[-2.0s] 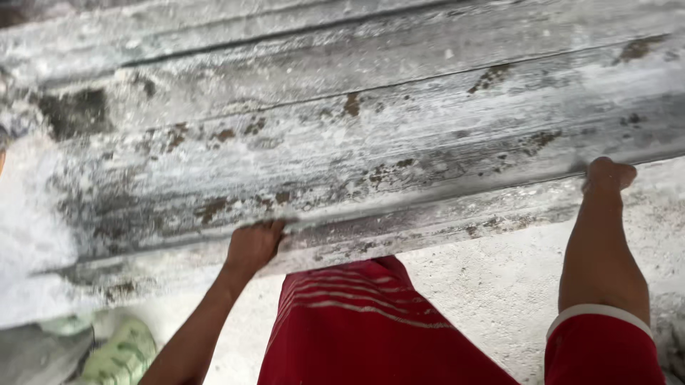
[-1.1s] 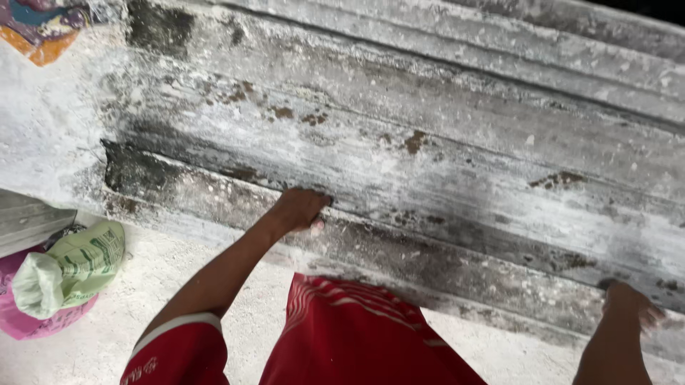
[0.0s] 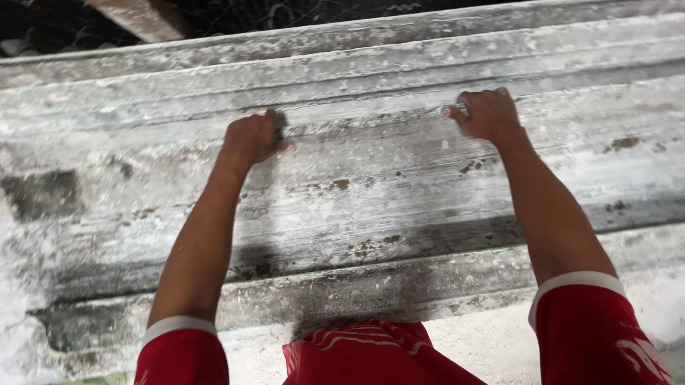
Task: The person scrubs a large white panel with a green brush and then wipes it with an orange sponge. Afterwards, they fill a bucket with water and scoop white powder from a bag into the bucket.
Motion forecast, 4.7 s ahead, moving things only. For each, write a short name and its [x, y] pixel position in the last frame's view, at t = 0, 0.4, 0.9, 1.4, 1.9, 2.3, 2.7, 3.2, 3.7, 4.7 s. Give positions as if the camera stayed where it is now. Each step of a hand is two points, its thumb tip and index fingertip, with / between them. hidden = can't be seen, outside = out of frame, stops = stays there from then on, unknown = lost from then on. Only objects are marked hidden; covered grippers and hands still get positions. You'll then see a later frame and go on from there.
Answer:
long plaster-stained molding strip: [375, 153] [384, 186] [386, 207] [408, 192] [393, 165] stops
left hand: [300, 146]/[277, 118] [281, 173]/[265, 156] [272, 201]/[265, 189] [287, 223]/[283, 205] [286, 264]/[276, 259] [304, 266]/[292, 256] [280, 271]/[273, 247] [58, 298]/[28, 271] outside outside
right hand: [436, 106]/[458, 105] [426, 139]/[441, 128] [426, 175]/[444, 163] [491, 195]/[520, 183] [480, 229]/[523, 236] [492, 222]/[534, 225] [356, 203]/[362, 205] [61, 247]/[40, 244] outside outside

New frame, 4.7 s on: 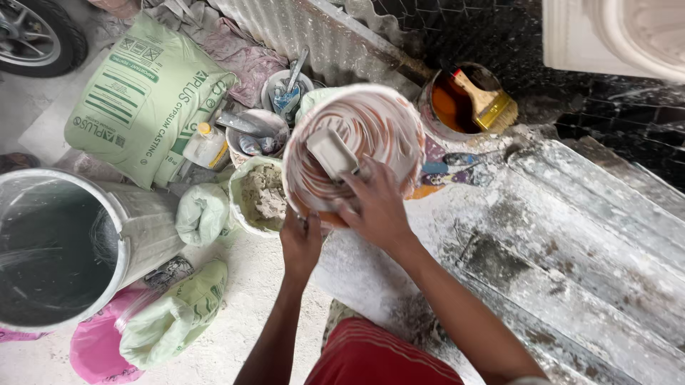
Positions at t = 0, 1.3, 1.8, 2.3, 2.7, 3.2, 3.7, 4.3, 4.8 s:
orange plaster-coated bucket: [354, 153] [381, 232] [416, 281] [398, 266] [400, 262] [328, 262] [280, 175] [376, 203] outside
small white rectangular tray: [332, 154] [421, 150] stops
left hand: [314, 211]/[298, 193] [325, 271]/[332, 259] [360, 228]/[380, 236] [350, 242]/[375, 243] [327, 230]/[348, 212] [260, 219]/[291, 209] [307, 273]/[246, 238] [293, 218]/[298, 191] outside/[545, 375]
right hand: [352, 206]/[356, 181] [428, 210]/[439, 186] [471, 294]/[446, 273] [450, 268]/[414, 254] [489, 249]/[453, 238] [437, 213]/[414, 199] [349, 172]/[327, 167] [452, 208]/[434, 191] outside

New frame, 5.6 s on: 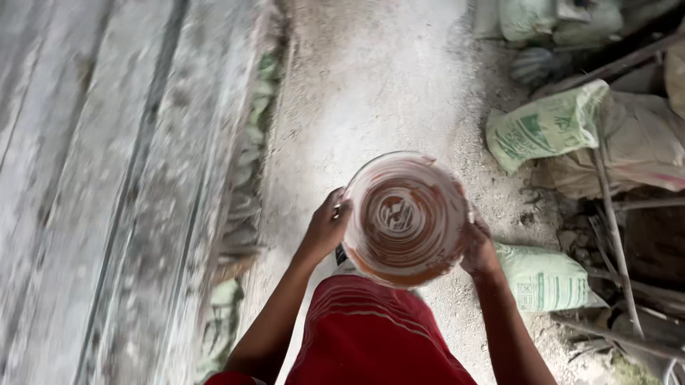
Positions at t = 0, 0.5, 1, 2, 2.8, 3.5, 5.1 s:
orange plaster-coated bucket: [405, 219] [465, 64] outside outside outside outside outside
left hand: [349, 204]/[345, 191] [430, 33]/[419, 27] outside outside outside outside unknown
right hand: [465, 218]/[453, 202] [508, 85]/[506, 76] outside outside outside outside outside

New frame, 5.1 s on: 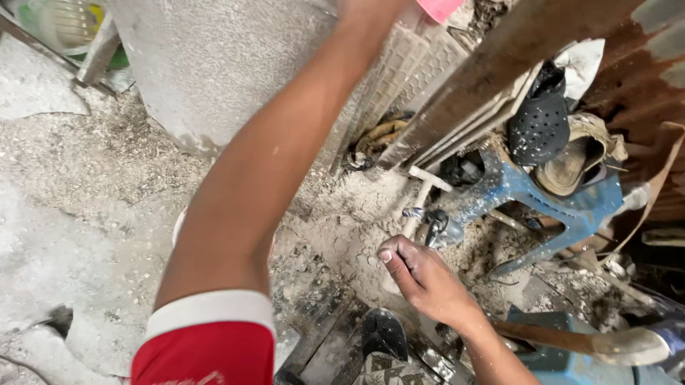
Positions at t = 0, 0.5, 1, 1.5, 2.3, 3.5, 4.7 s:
pink plastic water dipper: hidden [324, 190] [386, 205] [390, 205] [386, 206] stops
chrome tap handle: [437, 220] [429, 211] [421, 202] [417, 195] [419, 196] stops
right hand: [391, 262]/[388, 266] [413, 226]/[402, 210] [413, 202]/[408, 190] [417, 198]/[415, 189] [435, 205]/[418, 185] [439, 206]/[422, 188] [441, 208]/[423, 189]

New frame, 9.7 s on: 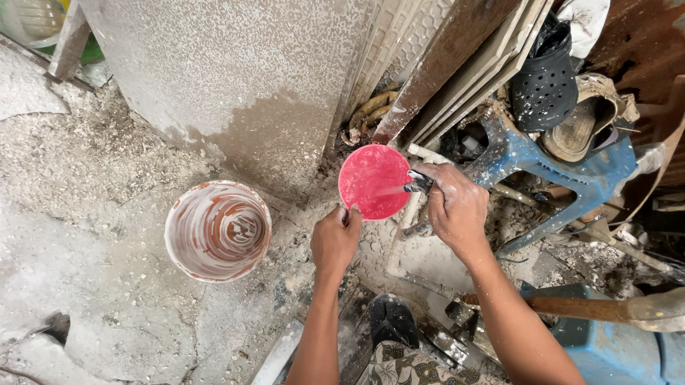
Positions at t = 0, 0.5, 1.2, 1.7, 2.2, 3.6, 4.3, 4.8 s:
pink plastic water dipper: [376, 182] [377, 183] [379, 183] [314, 187] [197, 240] [148, 271] [169, 234] [307, 177]
chrome tap handle: [420, 176] [419, 176] [430, 187] stops
left hand: [355, 212]/[354, 226] [356, 212]/[354, 227] [356, 212]/[354, 228] [298, 221]/[296, 241] [206, 271]/[216, 288] [184, 290]/[182, 300] [202, 268]/[191, 265] [305, 209]/[289, 206]
right hand: [441, 185]/[419, 167] [441, 185]/[419, 167] [448, 197]/[431, 209] [417, 239]/[410, 251] [273, 234]/[273, 233] [270, 231]/[270, 233] [285, 229]/[283, 223] [392, 233]/[377, 221]

